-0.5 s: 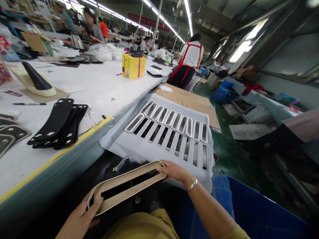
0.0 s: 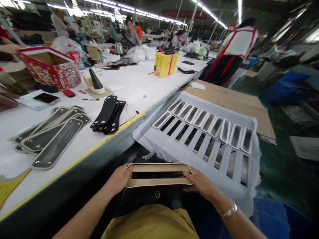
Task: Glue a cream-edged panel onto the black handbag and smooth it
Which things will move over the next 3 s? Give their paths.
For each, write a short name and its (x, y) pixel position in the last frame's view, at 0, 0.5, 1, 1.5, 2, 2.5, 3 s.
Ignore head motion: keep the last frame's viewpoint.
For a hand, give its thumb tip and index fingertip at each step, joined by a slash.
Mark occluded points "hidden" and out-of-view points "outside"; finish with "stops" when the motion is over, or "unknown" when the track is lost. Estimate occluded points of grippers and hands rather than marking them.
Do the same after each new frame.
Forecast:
left hand: (133, 165)/(136, 167) (134, 166)/(136, 163) (135, 163)/(135, 169) (128, 173)/(124, 184) (129, 173)/(124, 184) (128, 174)/(124, 185) (132, 181)/(125, 176)
right hand: (182, 172)/(178, 168) (182, 165)/(178, 167) (181, 167)/(182, 176) (190, 172)/(192, 182) (190, 173)/(190, 181) (189, 172)/(190, 180) (195, 169)/(194, 176)

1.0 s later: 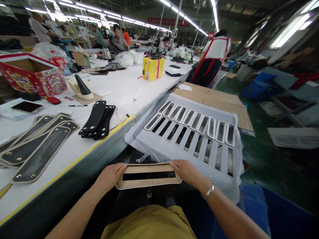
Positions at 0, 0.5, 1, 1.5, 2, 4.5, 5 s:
cream-edged panel with black lining: (153, 121) (153, 121) (153, 121) (153, 121) hidden (153, 116) (159, 115)
left hand: (126, 165)/(128, 170) (120, 175)/(117, 187) (121, 174)/(117, 187) (120, 176)/(116, 188) (124, 182)/(117, 179) unknown
right hand: (170, 163)/(172, 172) (179, 167)/(181, 176) (179, 168)/(180, 176) (178, 167)/(180, 175) (183, 163)/(183, 171) (152, 126)/(151, 126) (151, 121)/(152, 121)

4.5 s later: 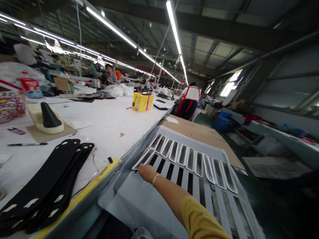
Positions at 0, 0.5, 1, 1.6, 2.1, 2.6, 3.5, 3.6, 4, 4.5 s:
cream-edged panel with black lining: (144, 159) (153, 161) (140, 178) hidden hidden hidden hidden hidden hidden hidden
right hand: (141, 173)/(140, 173) (141, 169)/(143, 168) (154, 163)/(154, 166) (194, 219)/(167, 203) unknown

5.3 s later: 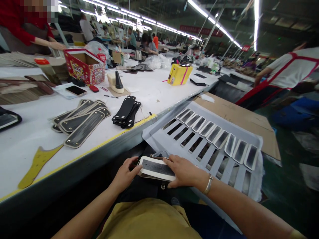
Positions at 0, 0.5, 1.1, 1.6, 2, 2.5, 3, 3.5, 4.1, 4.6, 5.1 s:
black handbag: (156, 182) (156, 182) (157, 181) (158, 178) (164, 178) (161, 179) (160, 177) (162, 181) (163, 182) (168, 182) (167, 179)
cream-edged panel with black lining: (160, 169) (161, 169) (162, 168) (162, 166) (164, 164) (163, 166) (164, 166) (164, 169) (164, 169) (166, 171) (166, 172)
left hand: (140, 165)/(139, 158) (143, 169)/(139, 156) (143, 167)/(139, 151) (144, 174)/(145, 170) (149, 187)/(154, 182) (153, 183)/(153, 173) (156, 185)/(153, 170) (152, 188)/(156, 176) (160, 194)/(162, 173) (160, 192)/(168, 175) (171, 198)/(178, 177)
right hand: (171, 190)/(163, 162) (172, 188)/(165, 158) (170, 183)/(163, 162) (169, 183)/(162, 161) (171, 175)/(165, 153) (169, 180)/(166, 157) (170, 182)/(167, 160) (168, 188)/(165, 165) (165, 187)/(164, 166) (197, 174)/(195, 175) (196, 169)/(198, 175)

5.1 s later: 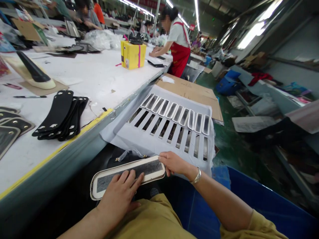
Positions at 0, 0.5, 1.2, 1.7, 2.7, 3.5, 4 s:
left hand: (139, 204)/(144, 175) (149, 204)/(149, 180) (151, 196)/(155, 171) (159, 191)/(159, 168) (157, 188)/(161, 169) (157, 180)/(160, 163) (158, 180)/(161, 163)
right hand: (159, 160)/(162, 165) (160, 161)/(156, 164) (168, 150)/(163, 154) (163, 158)/(163, 160) (165, 165)/(161, 164) (169, 170)/(167, 170) (167, 167)/(171, 171)

